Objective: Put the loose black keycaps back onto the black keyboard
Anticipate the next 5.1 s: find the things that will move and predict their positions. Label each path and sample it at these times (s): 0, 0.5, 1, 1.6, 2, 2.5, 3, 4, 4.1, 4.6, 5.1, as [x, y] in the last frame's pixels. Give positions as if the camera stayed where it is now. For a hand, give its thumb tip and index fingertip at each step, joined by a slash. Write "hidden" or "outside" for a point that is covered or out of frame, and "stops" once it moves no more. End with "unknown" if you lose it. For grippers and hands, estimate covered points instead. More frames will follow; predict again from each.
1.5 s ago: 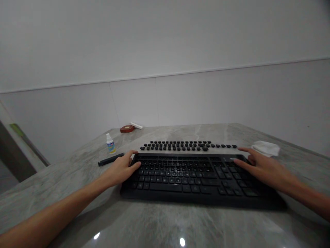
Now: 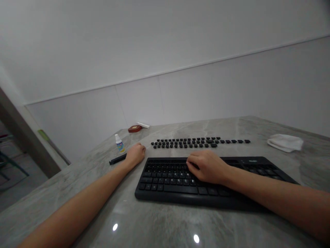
black keycap: [149, 152] [148, 159] [146, 169] stops
left hand: [145, 150]/[145, 152] [147, 162]/[153, 156] [148, 172]/[150, 174] [146, 171]/[142, 175] [146, 171]/[146, 171] [145, 173]/[150, 173] [145, 173]/[155, 167] [147, 173]/[150, 171] [147, 170]/[150, 168] [146, 170]/[150, 168] [147, 171]/[149, 172]
right hand: [188, 164]/[192, 169] [188, 164]/[191, 169] [187, 165]/[189, 169] [187, 165]/[188, 169] [188, 165]/[186, 168] stops

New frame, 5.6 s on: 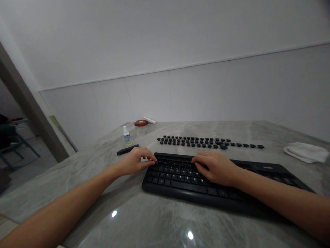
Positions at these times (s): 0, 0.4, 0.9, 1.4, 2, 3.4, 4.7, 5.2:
left hand: [155, 163]/[157, 163] [155, 163]/[157, 164] [155, 164]/[156, 166] [152, 163]/[158, 165] [147, 162]/[162, 160] [150, 161]/[165, 164] [152, 145]/[156, 142] [162, 145]/[164, 145]

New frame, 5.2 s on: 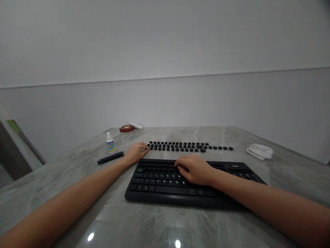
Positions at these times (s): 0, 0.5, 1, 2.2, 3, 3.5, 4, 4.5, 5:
black keycap: [147, 148] [144, 148] [147, 155] [147, 169] stops
left hand: [148, 150]/[149, 150] [145, 149]/[147, 150] [146, 159]/[145, 159] [146, 171]/[147, 171] [144, 170]/[146, 173] [145, 170]/[143, 172] [145, 170]/[143, 173] [145, 170]/[142, 174] [145, 169]/[142, 176]
right hand: [180, 168]/[176, 168] [180, 168]/[175, 168] [163, 166]/[161, 165] [155, 176]/[148, 174] [156, 175]/[148, 170] [156, 176]/[147, 171] [156, 175]/[147, 171] [155, 176]/[146, 172] [152, 179]/[146, 174]

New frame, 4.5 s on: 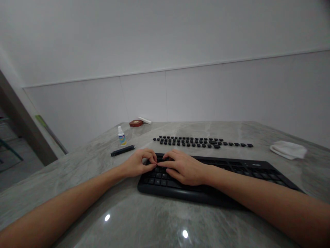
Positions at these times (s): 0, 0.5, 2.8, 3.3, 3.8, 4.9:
black keycap: [161, 143] [161, 143] [161, 142] [162, 142] hidden [163, 163]
left hand: [157, 165]/[154, 169] [157, 164]/[153, 171] [161, 144]/[162, 143] [161, 144]/[162, 145] unknown

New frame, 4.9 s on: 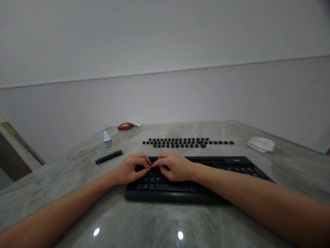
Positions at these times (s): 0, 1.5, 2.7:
right hand: [161, 167]/[152, 168] [161, 171]/[151, 173] [161, 172]/[151, 176]

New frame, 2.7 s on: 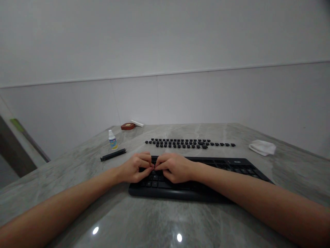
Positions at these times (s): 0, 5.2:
left hand: [154, 169]/[152, 176] [156, 147]/[157, 147]

